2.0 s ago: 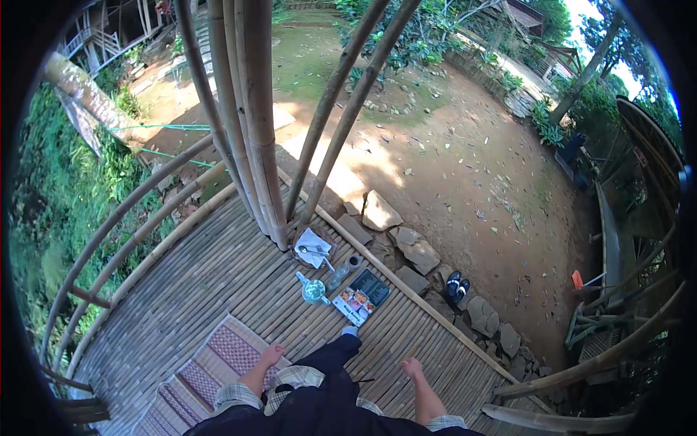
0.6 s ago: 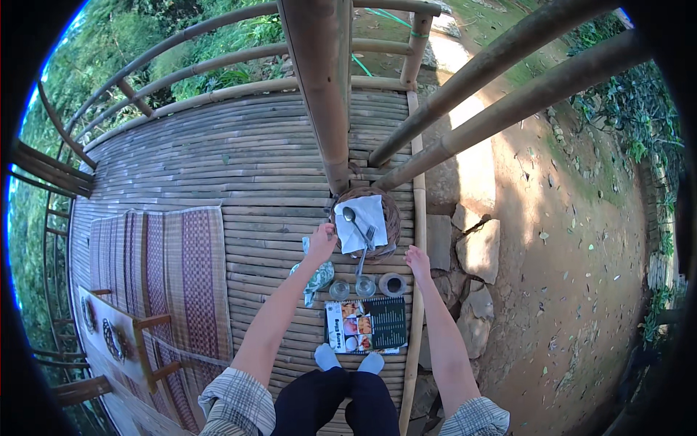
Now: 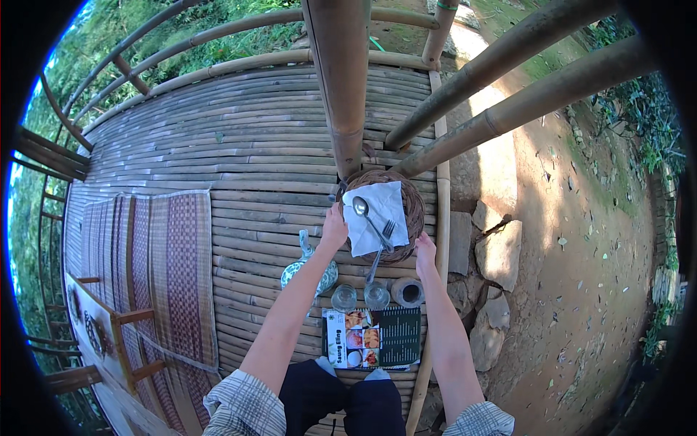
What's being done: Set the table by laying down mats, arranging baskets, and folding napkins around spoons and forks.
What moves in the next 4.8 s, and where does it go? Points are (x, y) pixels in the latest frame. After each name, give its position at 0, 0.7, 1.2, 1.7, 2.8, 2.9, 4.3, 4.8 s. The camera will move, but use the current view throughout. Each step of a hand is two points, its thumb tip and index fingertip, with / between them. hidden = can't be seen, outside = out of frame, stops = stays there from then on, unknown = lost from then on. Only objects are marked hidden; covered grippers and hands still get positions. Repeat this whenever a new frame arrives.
round wicker basket: (379, 217) (338, 219) (270, 210) (273, 209) (120, 295) (97, 304) hidden hidden
round wicker basket: hidden (396, 222) (375, 214) (374, 213) (514, 274) (531, 283) hidden hidden
white paper napkin: hidden hidden (372, 216) (370, 215) (523, 300) (543, 318) hidden hidden
metal spoon: hidden hidden (379, 213) (376, 212) (543, 278) (566, 289) hidden hidden
metal fork: hidden hidden (362, 203) (360, 202) (502, 227) (518, 225) hidden hidden
left hand: (346, 223)/(337, 202) (284, 244)/(273, 231) (241, 250)/(230, 244) (245, 248)/(235, 243) (139, 382)/(127, 355) (128, 391)/(116, 364) unknown
right hand: (415, 239)/(420, 230) (436, 226)/(428, 218) (396, 241)/(403, 241) (394, 239)/(410, 238) (575, 298)/(584, 275) (591, 309)/(601, 283) unknown

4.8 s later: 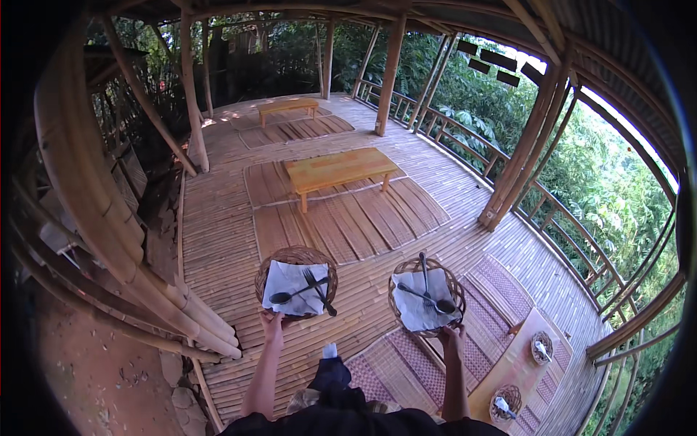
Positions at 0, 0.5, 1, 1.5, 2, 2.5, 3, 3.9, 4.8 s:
round wicker basket: (296, 282) (305, 210) (330, 169) (339, 144) (347, 135) (348, 153) (346, 157) (361, 140) (357, 159)
round wicker basket: (427, 296) (408, 230) (396, 183) (392, 155) (388, 146) (377, 162) (371, 173) (371, 160) (371, 160)
white paper napkin: (425, 300) (405, 231) (394, 182) (391, 155) (388, 145) (377, 161) (371, 172) (371, 159) (371, 159)
metal spoon: (429, 299) (409, 228) (397, 178) (393, 150) (390, 141) (379, 157) (373, 168) (372, 161) (372, 161)
metal fork: (426, 280) (407, 220) (392, 174) (389, 149) (384, 141) (374, 158) (368, 169) (368, 157) (368, 157)
left hand: (283, 312)/(272, 307) (294, 239)/(285, 239) (319, 190)/(311, 191) (333, 160)/(324, 162) (344, 150)/(337, 152) (349, 165)/(340, 169) (346, 168)/(339, 171) (358, 157)/(351, 158) (352, 169)/(347, 170)
right hand: (448, 328)/(455, 322) (424, 251)/(431, 249) (411, 192)/(416, 192) (405, 160)/(410, 160) (400, 148)/(403, 149) (390, 162)/(392, 161) (382, 172)/(384, 172) (378, 145)/(375, 146) (370, 162)/(368, 159)

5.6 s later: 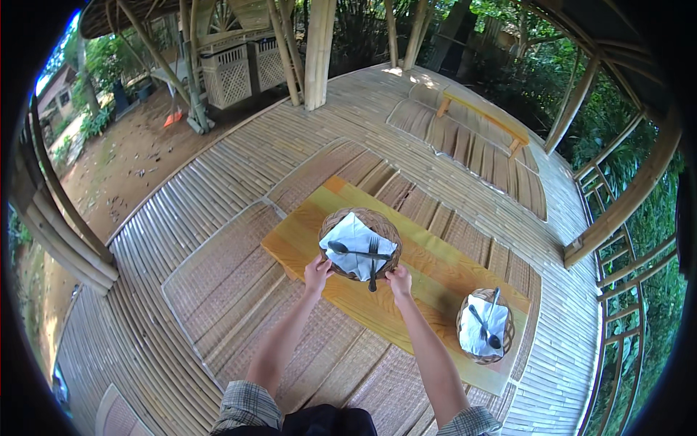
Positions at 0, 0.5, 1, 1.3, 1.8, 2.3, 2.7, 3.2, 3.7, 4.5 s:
metal spoon: (485, 328) (485, 328) (485, 328) (485, 328) (476, 319) (483, 317) (432, 301) (439, 299) (422, 304) (446, 298)
metal fork: (490, 313) (490, 313) (490, 313) (490, 313) (490, 313) (490, 313) (484, 307) (484, 306) (422, 313) (421, 305)
left hand: (328, 261)/(327, 254) (330, 263)/(320, 252) (404, 287)/(406, 273) (455, 314)/(461, 307) (469, 328)/(476, 323) (472, 317)/(471, 313) (424, 311)/(422, 305) (432, 303)/(430, 296) (419, 302)/(418, 301) (445, 313)/(448, 308)
right hand: (386, 273)/(392, 263) (385, 278)/(391, 264) (475, 335)/(473, 328) (496, 339)/(495, 335) (478, 337)/(481, 332) (495, 319)/(500, 313) (477, 320)/(484, 315) (480, 313)/(484, 310) (433, 301)/(429, 301) (466, 337)/(473, 328)

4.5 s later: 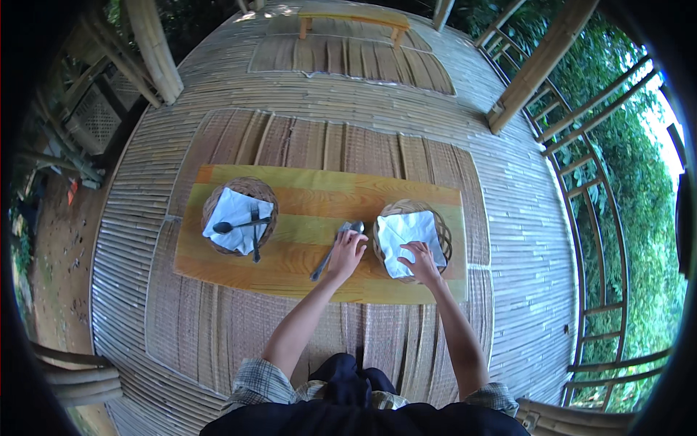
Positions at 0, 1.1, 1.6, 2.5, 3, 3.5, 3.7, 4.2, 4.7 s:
white paper napkin: (409, 241) (420, 248) (424, 282) (358, 306) (357, 302) (362, 298) (367, 296) (386, 304) (361, 284)
metal spoon: (354, 232) (344, 246) stops
left hand: (361, 246)/(362, 240) (385, 255)/(393, 243) (384, 296)/(387, 293) (326, 310)/(327, 308) (329, 322)/(324, 320) (329, 313)/(324, 314) (330, 310)/(325, 311) (340, 311)/(335, 313) (311, 295)/(313, 287)
right hand: (398, 260)/(401, 247) (433, 271)/(435, 266) (441, 313)/(442, 311) (377, 328)/(379, 325) (375, 288)/(375, 286) (403, 304)/(412, 300) (395, 305)/(396, 303) (418, 301)/(417, 294) (389, 284)/(386, 275)

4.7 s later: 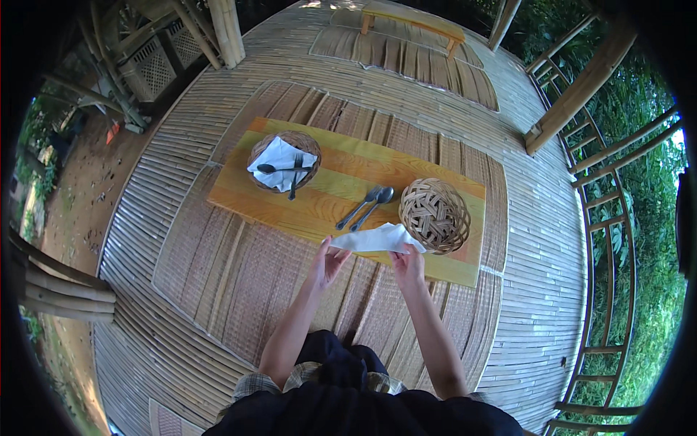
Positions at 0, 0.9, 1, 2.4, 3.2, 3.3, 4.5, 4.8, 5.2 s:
white paper napkin: (378, 239) (304, 231) (303, 233) (305, 231) stops
metal spoon: (374, 206) (374, 206) (374, 206) (312, 239) stops
metal fork: (359, 206) (359, 206) (359, 206) (359, 206) (359, 206) (359, 206) (309, 243) stops
left hand: (330, 239)/(333, 235) (278, 239)/(269, 233) (279, 239)/(269, 233) (285, 240)/(281, 238) (308, 250)/(288, 241) (311, 251)/(291, 242) (310, 248)/(304, 247) stops
right hand: (404, 243)/(403, 236) (345, 232)/(350, 225) (348, 229)/(353, 223) (315, 249)/(316, 250) (316, 252)/(318, 244) (321, 247)/(323, 241) (314, 248)/(315, 250) (309, 248)/(312, 249) (314, 246)/(318, 247)

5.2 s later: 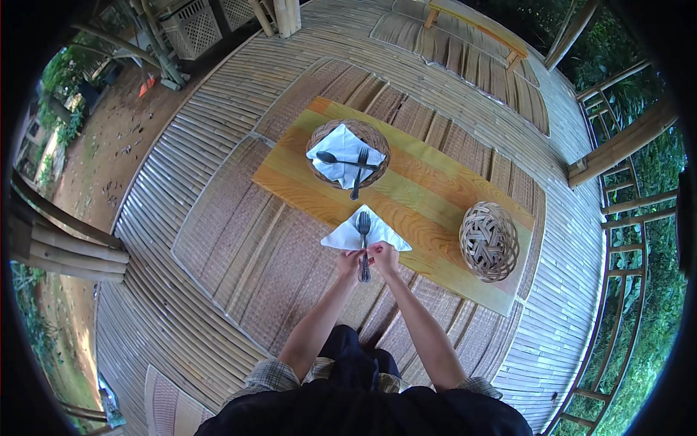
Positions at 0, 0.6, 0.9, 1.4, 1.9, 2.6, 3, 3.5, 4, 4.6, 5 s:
white paper napkin: (365, 232) (364, 231) (350, 229) (350, 229) (354, 226) (372, 226) (369, 226) (383, 212) (445, 230) (486, 234) (478, 233)
metal fork: (365, 244) (365, 243) (362, 245) (357, 247) (360, 239) (365, 246) (361, 244) (379, 234) (438, 251) (479, 254) (474, 249)
left hand: (364, 249)/(361, 246) (365, 248)/(359, 240) (361, 247)/(358, 242) (353, 247)/(357, 241) (346, 243)/(354, 243) (362, 242)/(362, 240) (364, 243)/(362, 240) (381, 234)/(377, 228) (437, 252)/(434, 243) (485, 253)/(474, 239) (476, 250)/(467, 236)
right hand: (368, 250)/(371, 251) (378, 242)/(376, 247) (360, 243)/(364, 241) (357, 252)/(358, 243) (359, 241)/(363, 234) (372, 239)/(371, 241) (373, 239)/(372, 241) (384, 233)/(390, 228) (443, 242)/(440, 246) (484, 242)/(483, 246) (476, 244)/(479, 244)

